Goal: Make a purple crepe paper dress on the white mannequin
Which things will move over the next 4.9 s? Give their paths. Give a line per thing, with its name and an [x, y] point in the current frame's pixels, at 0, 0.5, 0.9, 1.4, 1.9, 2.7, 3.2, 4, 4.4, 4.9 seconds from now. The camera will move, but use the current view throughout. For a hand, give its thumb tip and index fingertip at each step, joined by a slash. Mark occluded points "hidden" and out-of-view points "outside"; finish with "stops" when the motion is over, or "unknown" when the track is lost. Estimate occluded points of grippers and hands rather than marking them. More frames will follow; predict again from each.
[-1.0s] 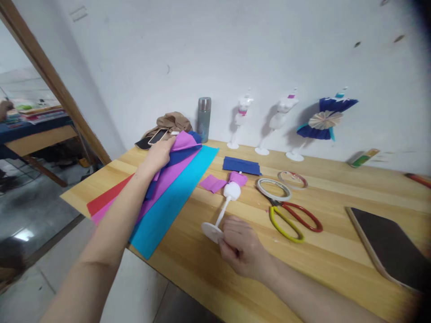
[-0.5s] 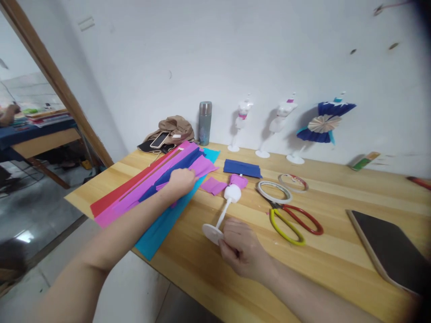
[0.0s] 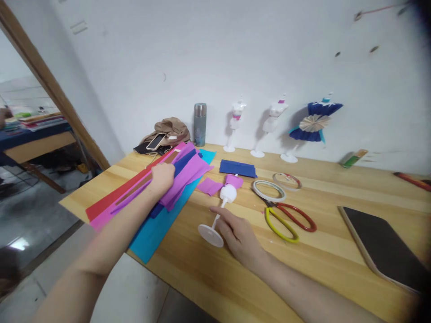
white mannequin with purple bodice: [227, 196] [226, 196] [229, 201] [227, 202] [231, 198] [231, 198] [233, 196] [237, 199] stops
long purple crepe paper sheet: [152, 182] [169, 190] [169, 192] [174, 194] [159, 193] [147, 179] [153, 185] [163, 195] stops
short purple crepe paper sheet: [185, 179] [198, 174] [199, 175] [208, 180] [181, 163] [175, 163] [182, 177] [196, 204] stops
long dark blue crepe paper sheet: [179, 165] hidden hidden hidden [146, 194] [139, 193] [149, 198] [173, 209] stops
turquoise crepe paper sheet: [168, 214] [168, 214] [168, 214] [168, 214] [168, 214] [145, 204] [149, 214] [155, 233] stops
brown crepe paper sheet: [136, 188] [136, 188] [136, 188] [136, 188] hidden hidden hidden [169, 168] [164, 171] [156, 164]
left hand: [171, 172]/[170, 173] [187, 186]/[187, 187] [186, 186]/[187, 187] [208, 194]/[198, 190] [171, 166]/[176, 167] [173, 161]/[174, 162] unknown
right hand: [219, 219]/[208, 212] [214, 220]/[204, 218] [219, 225]/[218, 239] [218, 227]/[215, 239] [223, 225]/[218, 234] [221, 226]/[217, 235] [221, 223]/[220, 236] [219, 220]/[222, 235] stops

